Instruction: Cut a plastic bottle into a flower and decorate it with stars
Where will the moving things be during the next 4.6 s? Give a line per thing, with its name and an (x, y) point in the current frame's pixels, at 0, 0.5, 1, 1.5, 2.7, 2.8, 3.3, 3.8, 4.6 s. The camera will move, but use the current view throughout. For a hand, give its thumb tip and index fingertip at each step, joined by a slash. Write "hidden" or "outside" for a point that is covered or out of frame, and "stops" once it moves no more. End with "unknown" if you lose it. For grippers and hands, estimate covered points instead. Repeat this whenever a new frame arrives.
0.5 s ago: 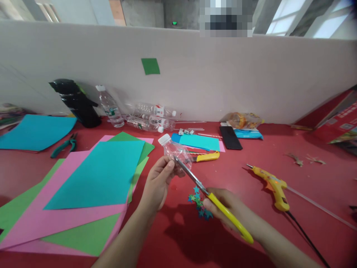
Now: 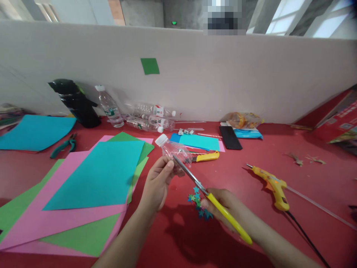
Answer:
clear plastic bottle top with white cap: (174, 153) (175, 153) (180, 156) (180, 156) (181, 157) (181, 157) (182, 155) (162, 147) (160, 147)
left hand: (173, 161)/(173, 166) (176, 163)/(177, 169) (180, 166)/(181, 173) (181, 166)/(182, 173) (181, 167)/(183, 175) (182, 167)/(184, 175) (188, 173)/(188, 174) (169, 160)/(163, 157) (172, 161)/(165, 158)
right hand: (198, 201)/(212, 211) (201, 198)/(214, 210) (201, 197)/(214, 210) (200, 197)/(213, 209) (201, 196)/(214, 208) (201, 196)/(214, 209) (202, 190)/(212, 203) (201, 201)/(211, 210) (200, 200)/(211, 210)

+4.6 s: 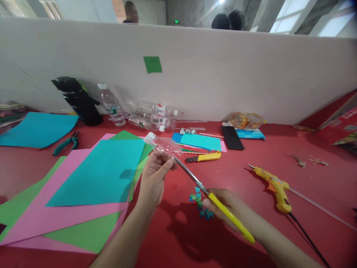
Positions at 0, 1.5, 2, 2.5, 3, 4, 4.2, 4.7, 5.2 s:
clear plastic bottle top with white cap: (162, 146) (172, 150) (172, 150) (173, 151) stops
left hand: (173, 160)/(167, 157) (175, 162)/(175, 166) (177, 163)/(177, 166) (178, 164)/(178, 170) (180, 165)/(177, 170) (175, 163)/(178, 176) stops

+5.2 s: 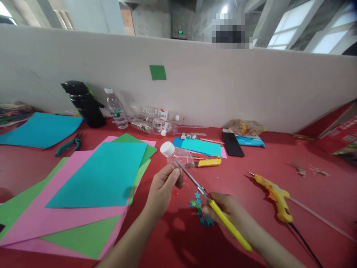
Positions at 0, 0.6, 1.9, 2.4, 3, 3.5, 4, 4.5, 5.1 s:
clear plastic bottle top with white cap: (177, 158) (179, 158) (164, 151) (163, 151) (161, 149) (162, 148) (168, 152) stops
left hand: (178, 168)/(181, 183) (180, 170)/(182, 184) (174, 165)/(169, 162) (174, 165)/(169, 162) (174, 165)/(170, 163) (176, 165)/(169, 160) (179, 167)/(173, 162) (172, 162)/(170, 166) (173, 163)/(171, 168)

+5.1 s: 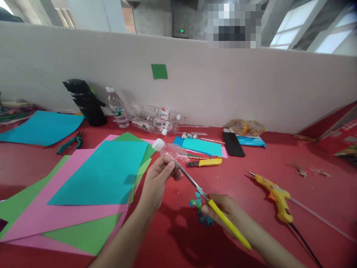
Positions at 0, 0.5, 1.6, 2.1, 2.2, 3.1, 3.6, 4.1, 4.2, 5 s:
clear plastic bottle top with white cap: (170, 153) (173, 156) (177, 155) (180, 156) (180, 156) (180, 156) (181, 157) (181, 157) (181, 157) (166, 149)
left hand: (174, 162)/(172, 167) (178, 164)/(175, 170) (179, 166)/(180, 178) (181, 168)/(181, 180) (181, 167)/(181, 180) (181, 169)/(180, 182) (182, 169)/(182, 182) (182, 169)/(182, 181) (182, 169)/(182, 181) (177, 165)/(170, 161)

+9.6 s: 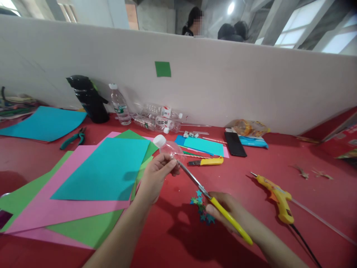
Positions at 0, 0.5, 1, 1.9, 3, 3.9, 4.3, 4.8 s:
clear plastic bottle top with white cap: (169, 150) (170, 150) (169, 149) (176, 153) (176, 179) (164, 161) (161, 162) (162, 163)
yellow-handled scissors: (213, 200) (212, 200) (212, 200) (212, 200) (217, 204) (218, 206) (213, 208) (214, 211)
left hand: (176, 159)/(175, 164) (177, 160)/(175, 164) (176, 160)/(175, 165) (175, 160)/(174, 163) (167, 155)/(171, 150) (167, 164)/(166, 151) (161, 167)/(163, 151) (163, 169)/(164, 153)
right hand: (203, 206)/(213, 213) (201, 203)/(213, 212) (200, 205)/(212, 212) (201, 204)/(213, 211) (211, 210)/(217, 218) (208, 213)/(215, 223) (203, 213)/(215, 224) (205, 217)/(216, 225)

